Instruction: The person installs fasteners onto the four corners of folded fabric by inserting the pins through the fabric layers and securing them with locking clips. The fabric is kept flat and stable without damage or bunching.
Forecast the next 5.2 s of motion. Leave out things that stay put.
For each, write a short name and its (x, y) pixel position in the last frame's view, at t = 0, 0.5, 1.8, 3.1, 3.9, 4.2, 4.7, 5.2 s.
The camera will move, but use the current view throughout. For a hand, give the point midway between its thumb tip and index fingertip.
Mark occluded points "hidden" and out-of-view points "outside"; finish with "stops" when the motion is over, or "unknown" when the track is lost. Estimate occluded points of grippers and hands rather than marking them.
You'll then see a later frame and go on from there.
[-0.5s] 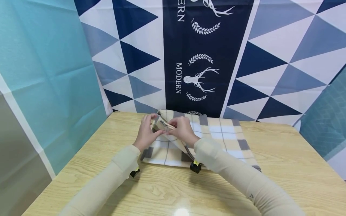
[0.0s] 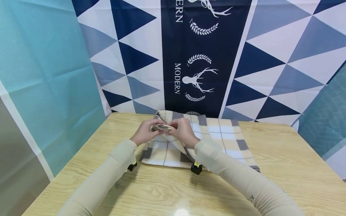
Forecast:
blue locking clip: (269, 183) (269, 183) (269, 183) (269, 183) (265, 182) (248, 170) (216, 149) (190, 137)
left hand: (170, 129) (167, 129) (173, 129) (166, 135) (163, 141) (163, 141) (161, 142) (163, 137)
right hand: (171, 130) (172, 130) (172, 130) (255, 156) (271, 185) (253, 173) (221, 151) (196, 138)

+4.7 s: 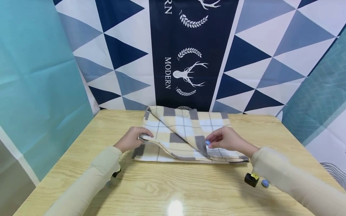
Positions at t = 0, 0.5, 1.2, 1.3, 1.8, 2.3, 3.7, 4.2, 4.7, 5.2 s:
blue locking clip: (208, 143) (182, 132) (169, 124) (167, 124) (160, 124) (160, 124) (157, 129) (155, 128) hidden hidden
left hand: (153, 139) (155, 134) (156, 130) (157, 131) (157, 131) (157, 131) (156, 131) (156, 131) (153, 125) (149, 131)
right hand: (213, 145) (188, 134) (174, 125) (173, 125) (166, 124) (166, 124) (163, 129) (166, 137) (176, 127) (191, 113)

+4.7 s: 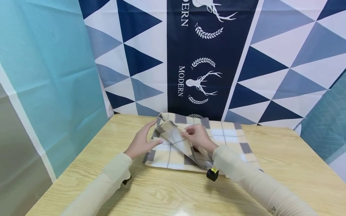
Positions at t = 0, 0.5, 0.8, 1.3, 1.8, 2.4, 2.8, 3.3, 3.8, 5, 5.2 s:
left hand: (165, 131) (161, 136) (157, 139) (148, 142) (136, 155) (131, 175) (130, 180) (127, 190) (130, 189) (165, 143) (167, 141)
right hand: (187, 134) (203, 120) (212, 117) (215, 121) (211, 122) (183, 142) (173, 160) (175, 166) (174, 162) (172, 139) (172, 137)

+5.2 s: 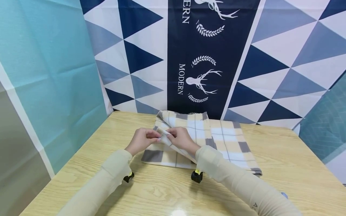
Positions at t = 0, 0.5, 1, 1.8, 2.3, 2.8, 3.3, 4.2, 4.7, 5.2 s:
left hand: (166, 139) (172, 130) (174, 130) (171, 130) (173, 130) (171, 131) (171, 131) (175, 129) (177, 134) (177, 136)
right hand: (171, 135) (171, 133) (173, 130) (172, 131) (175, 128) (174, 130) (174, 131) (177, 129) (193, 136) (246, 155)

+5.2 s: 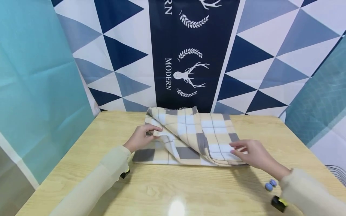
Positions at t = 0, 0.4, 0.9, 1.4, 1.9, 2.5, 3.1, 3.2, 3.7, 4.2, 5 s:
blue locking clip: (269, 187) (269, 187) (269, 187) (269, 187) (262, 181) (213, 155) (187, 131) (183, 127) (168, 127) (163, 127) (162, 127)
left hand: (166, 133) (163, 137) (160, 136) (159, 138) (159, 138) (160, 137) (163, 136) (163, 136) (162, 133) stops
right hand: (235, 149) (266, 178) (262, 182) (267, 187) (264, 183) (219, 156) (191, 132) (187, 129) (174, 126) (168, 126) (168, 126)

